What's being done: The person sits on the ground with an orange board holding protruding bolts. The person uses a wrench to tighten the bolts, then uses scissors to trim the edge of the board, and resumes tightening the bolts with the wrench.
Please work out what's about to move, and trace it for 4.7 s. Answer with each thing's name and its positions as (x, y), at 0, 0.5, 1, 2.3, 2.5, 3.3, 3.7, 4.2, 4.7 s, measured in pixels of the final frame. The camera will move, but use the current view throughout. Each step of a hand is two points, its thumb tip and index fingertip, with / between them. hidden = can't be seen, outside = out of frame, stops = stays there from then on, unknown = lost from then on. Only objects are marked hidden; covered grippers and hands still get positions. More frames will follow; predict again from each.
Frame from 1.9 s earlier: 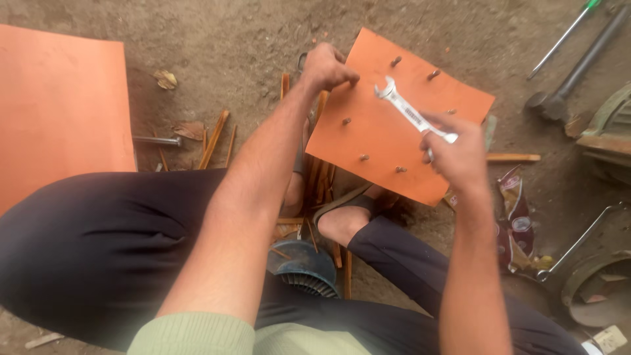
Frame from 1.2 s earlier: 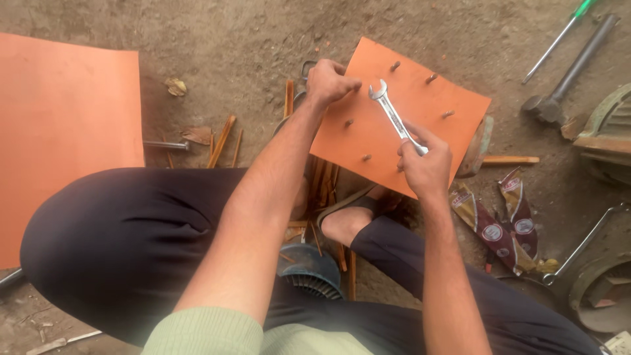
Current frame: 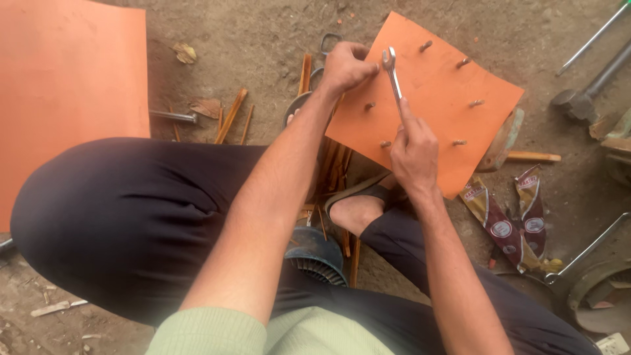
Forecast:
silver open-end wrench: (397, 91) (408, 81) (400, 89) (405, 86) (404, 86) (413, 75) (402, 86) stops
right hand: (406, 126)/(406, 96) (410, 125)/(407, 99) (412, 124)/(410, 99) (418, 119)/(414, 90) (414, 120)/(412, 89) (420, 121)/(415, 88) (415, 123)/(411, 92) (419, 120)/(413, 87) (416, 117)/(413, 85)

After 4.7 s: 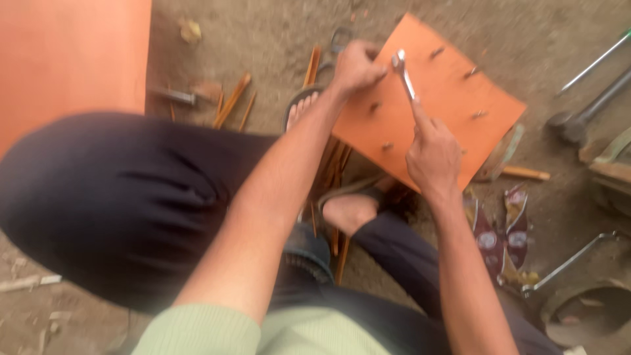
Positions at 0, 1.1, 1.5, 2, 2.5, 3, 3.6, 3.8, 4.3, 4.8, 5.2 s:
silver open-end wrench: (410, 91) (412, 84) (413, 84) (426, 64) (414, 70) (484, 46) (449, 52) (405, 89) (425, 62) (414, 74) (405, 80)
right hand: (421, 125)/(422, 93) (418, 127)/(419, 89) (419, 126)/(422, 89) (421, 120)/(424, 78) (422, 122)/(418, 77) (468, 96)/(491, 47) (434, 113)/(451, 73) (411, 127)/(412, 83) (419, 109)/(429, 68) (414, 120)/(415, 79) (411, 125)/(411, 81)

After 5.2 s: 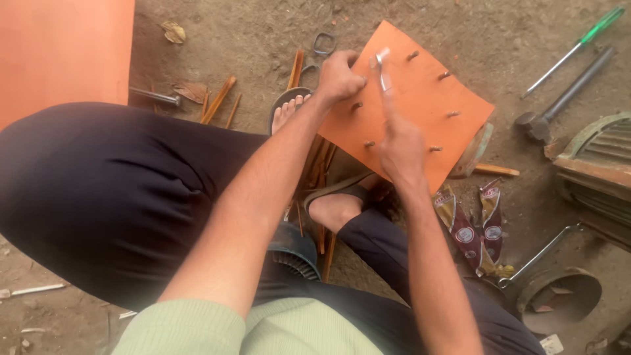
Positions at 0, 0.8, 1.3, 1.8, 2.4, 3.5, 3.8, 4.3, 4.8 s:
silver open-end wrench: (386, 85) (382, 90) (386, 88) (391, 92) (439, 103) (407, 87) (399, 73) (415, 71) (388, 92)
left hand: (366, 74)/(364, 55) (371, 74)/(366, 56) (369, 75)/(366, 57) (370, 71)/(361, 46) (358, 79)/(364, 76) (365, 73)/(363, 57) (377, 75)/(365, 61) (370, 76)/(365, 60) (368, 85)/(363, 56)
right hand: (393, 127)/(392, 86) (388, 125)/(386, 88) (391, 122)/(389, 88) (399, 123)/(395, 86) (431, 124)/(447, 92) (422, 103)/(417, 91) (425, 82)/(426, 84) (435, 84)/(425, 73) (394, 129)/(397, 99)

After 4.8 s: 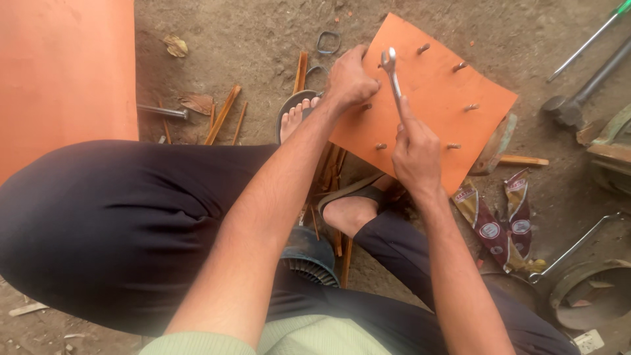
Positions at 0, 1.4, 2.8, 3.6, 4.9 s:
silver open-end wrench: (396, 89) (389, 88) (404, 75) (405, 86) (429, 106)
left hand: (375, 81)/(369, 50) (377, 80)/(371, 49) (376, 79)/(368, 49) (376, 76)/(364, 42) (374, 80)/(375, 70)
right hand: (404, 127)/(406, 95) (394, 128)/(396, 89) (408, 119)/(410, 84) (409, 115)/(409, 88) (430, 126)/(436, 100)

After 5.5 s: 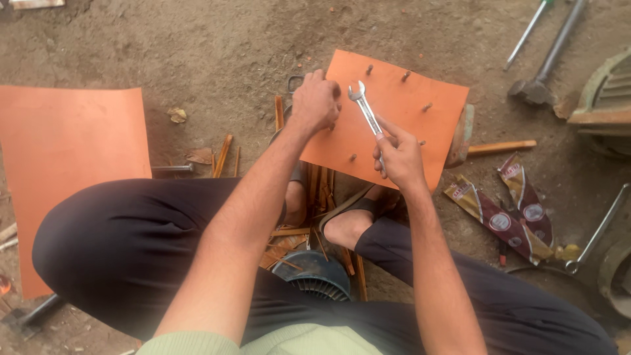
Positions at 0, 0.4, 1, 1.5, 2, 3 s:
silver open-end wrench: (372, 122) (393, 127) (385, 125) (382, 124) (505, 87) hidden
left hand: (338, 106)/(335, 98) (327, 85)/(322, 76) (334, 88)/(331, 90) (328, 81)/(326, 80) (384, 141)/(391, 100) (362, 154)/(383, 105)
right hand: (379, 137)/(375, 116) (393, 141)/(394, 121) (384, 141)/(381, 120) (379, 142)/(377, 123) (499, 103)/(497, 87) (363, 319)/(365, 307)

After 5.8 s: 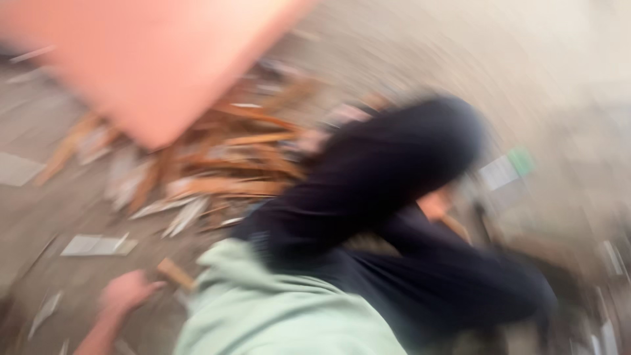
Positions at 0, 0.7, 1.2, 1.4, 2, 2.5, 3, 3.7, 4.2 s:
red-handled scissors: hidden hidden hidden hidden outside (569, 199) (500, 207) (439, 233) (390, 221)
left hand: (179, 279)/(156, 279) (234, 253)/(218, 249) (233, 258)/(218, 250) (218, 263)/(205, 249) (560, 25)/(561, 32) (497, 192)/(503, 190) (455, 223)/(455, 223) (424, 187)/(454, 176) (403, 189)/(430, 179)

